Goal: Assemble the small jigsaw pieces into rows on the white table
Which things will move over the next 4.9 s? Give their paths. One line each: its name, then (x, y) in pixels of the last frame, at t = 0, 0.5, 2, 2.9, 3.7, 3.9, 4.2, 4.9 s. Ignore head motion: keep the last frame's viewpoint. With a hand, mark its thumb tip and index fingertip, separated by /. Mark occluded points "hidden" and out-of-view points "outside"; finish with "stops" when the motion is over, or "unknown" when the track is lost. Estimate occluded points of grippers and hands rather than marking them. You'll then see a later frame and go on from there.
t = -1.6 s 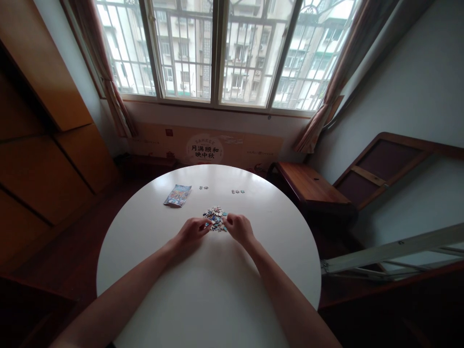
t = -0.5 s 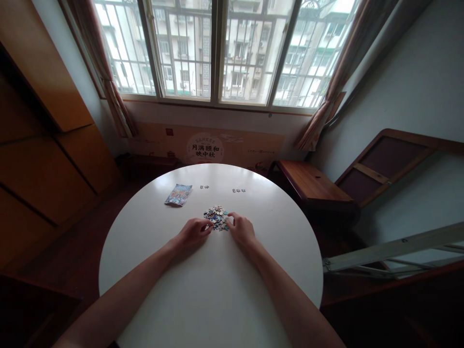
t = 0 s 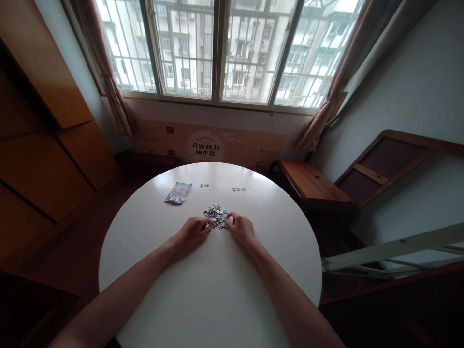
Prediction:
right hand: (227, 220)/(228, 218) (227, 219)/(227, 218) (227, 220)/(227, 217) (226, 229)/(230, 224) (224, 228)/(226, 225) (220, 228)/(221, 228) stops

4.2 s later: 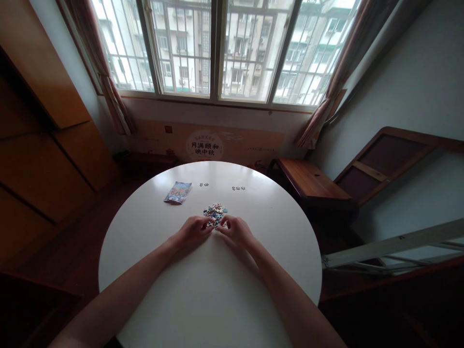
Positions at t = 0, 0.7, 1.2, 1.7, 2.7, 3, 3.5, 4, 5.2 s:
right hand: (218, 228)/(221, 227) (219, 229)/(219, 227) (218, 227)/(218, 227) (216, 220)/(218, 222) (217, 222)/(216, 224) (218, 220)/(217, 223) (218, 221)/(218, 224) (218, 220)/(217, 222) (218, 223)/(216, 217)

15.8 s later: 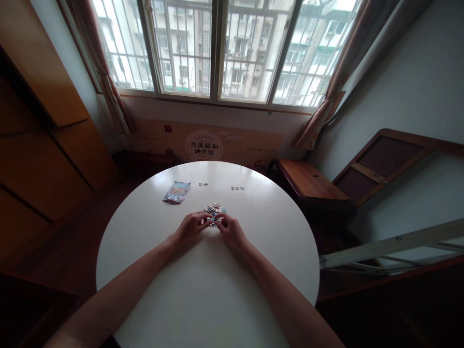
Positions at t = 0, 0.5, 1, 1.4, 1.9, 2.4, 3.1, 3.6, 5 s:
small jigsaw piece: (214, 218) (214, 219) (214, 219) (213, 218) (203, 208) (197, 210) (203, 198) (210, 187) (210, 186)
left hand: (212, 222)/(213, 219) (211, 221)/(214, 218) (211, 221)/(214, 219) (211, 222)/(214, 219) (203, 212)/(203, 209) (195, 212)/(198, 209) (198, 204)/(205, 198) (205, 194)/(213, 187) (206, 191)/(211, 186)

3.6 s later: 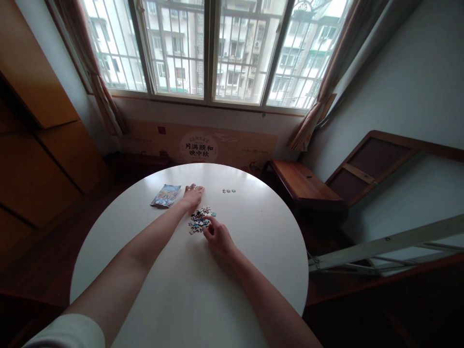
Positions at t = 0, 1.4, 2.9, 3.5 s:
left hand: (197, 197)/(206, 190) (197, 194)/(203, 189) (181, 214)/(181, 212) (186, 215)/(186, 216)

